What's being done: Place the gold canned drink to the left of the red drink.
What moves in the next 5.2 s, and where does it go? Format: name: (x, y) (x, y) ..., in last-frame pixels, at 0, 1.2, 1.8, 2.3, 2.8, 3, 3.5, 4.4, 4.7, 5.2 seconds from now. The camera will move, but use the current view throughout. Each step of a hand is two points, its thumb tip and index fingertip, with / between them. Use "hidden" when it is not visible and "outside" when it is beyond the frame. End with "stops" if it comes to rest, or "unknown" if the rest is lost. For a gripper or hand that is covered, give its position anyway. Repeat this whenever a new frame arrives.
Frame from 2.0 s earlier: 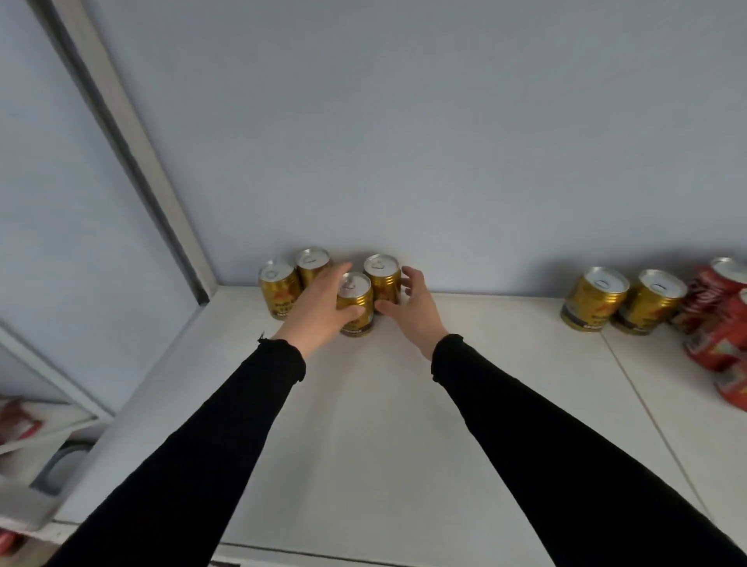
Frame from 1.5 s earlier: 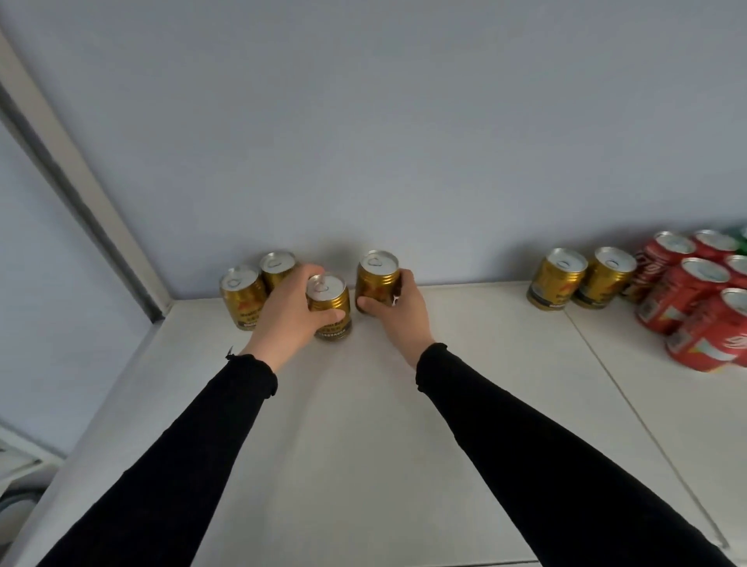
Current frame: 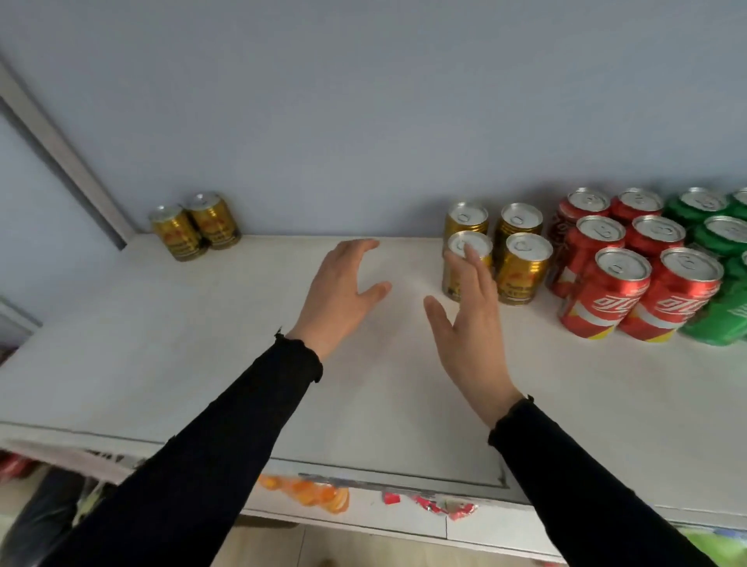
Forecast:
gold drink can: (177, 231) (170, 231) (368, 284) (470, 304) (472, 304) (470, 303) (479, 315) stops
gold drink can: (214, 220) (221, 221) (447, 295) (530, 308) (534, 309) (523, 309) (532, 305) stops
red cola can: (605, 293) (605, 293) (605, 293) (605, 293) (605, 293) (605, 293) (605, 293) (609, 292) (608, 294) (591, 311)
left hand: (388, 281)/(375, 242) (176, 241)/(156, 210) (372, 304)/(363, 248) (490, 325)/(474, 269) (486, 295)/(466, 253) (490, 303)/(474, 266) (502, 263)/(477, 212) (647, 277)/(633, 239) (654, 284)/(618, 258) (639, 222)/(615, 194)
right hand: (430, 298)/(448, 254) (199, 236)/(232, 220) (418, 313)/(460, 290) (510, 328)/(551, 304) (545, 301)/(565, 259) (516, 306)/(538, 273) (545, 245)/(566, 216) (684, 275)/(668, 242) (684, 292)/(666, 254) (677, 224)/(673, 199)

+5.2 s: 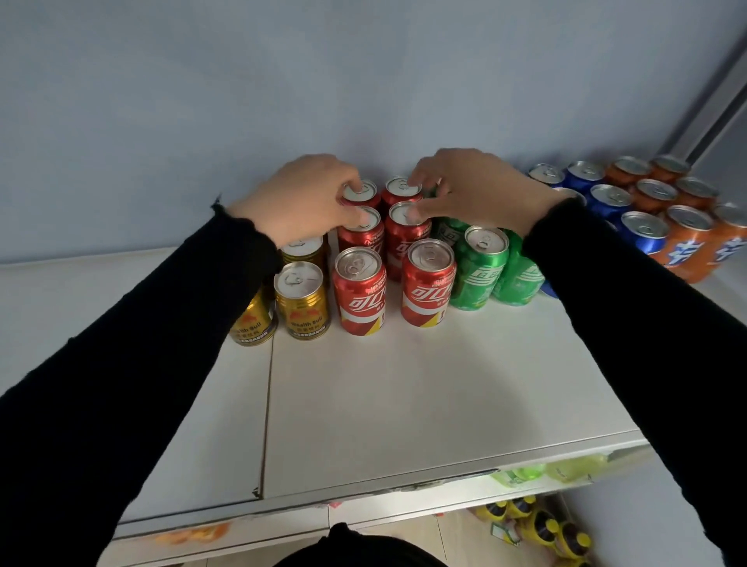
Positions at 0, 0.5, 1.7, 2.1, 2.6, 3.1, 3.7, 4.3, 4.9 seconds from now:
green soda can: (477, 268) (477, 268) (478, 269) (476, 279) (473, 291) stops
green soda can: (518, 277) (518, 277) (531, 264) (534, 267) (534, 280) stops
blue Pepsi can: (580, 260) (580, 260) (580, 260) (580, 260) (580, 260) (580, 260) (580, 260) (586, 263) (591, 272)
blue Pepsi can: (642, 233) (642, 233) (642, 233) (642, 233) (642, 233) (642, 233) (640, 245) (638, 256) (638, 265)
left hand: (372, 214)/(361, 187) (370, 232)/(364, 213) (499, 241)/(491, 209) (509, 272)/(492, 241) (485, 224)/(462, 201) (486, 190)/(459, 179) (465, 195)/(444, 186) (628, 243)/(602, 216) (637, 261)/(610, 239)
right hand: (403, 212)/(409, 187) (411, 232)/(398, 207) (526, 223)/(522, 207) (541, 257)/(541, 235) (508, 216)/(504, 183) (511, 191)/(504, 169) (490, 187)/(489, 164) (649, 233)/(637, 210) (656, 250)/(640, 227)

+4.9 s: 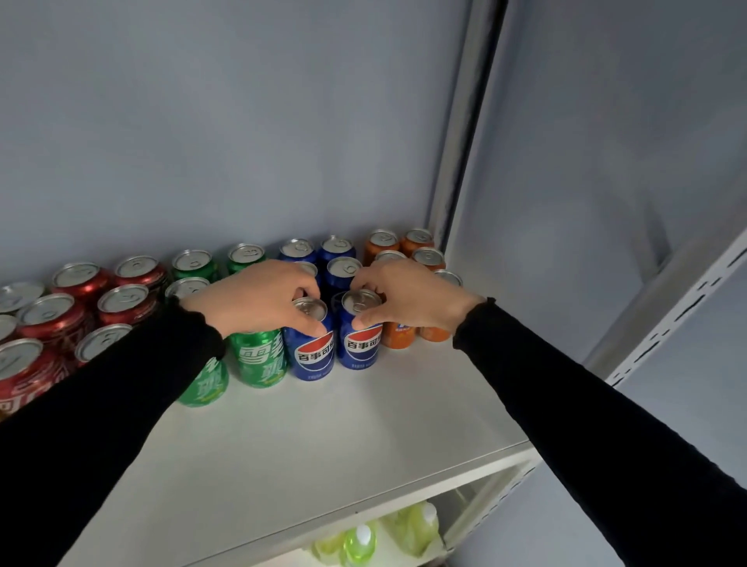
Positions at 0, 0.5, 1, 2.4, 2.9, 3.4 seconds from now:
left hand: (328, 331)/(317, 310) (318, 280)/(306, 265) (313, 252)/(300, 240) (424, 301)/(411, 279) (405, 273)/(388, 262) (395, 243)/(384, 230)
right hand: (351, 319)/(353, 296) (341, 267)/(344, 247) (334, 246)/(343, 237) (447, 302)/(446, 274) (423, 265)/(429, 258) (411, 233)/(417, 218)

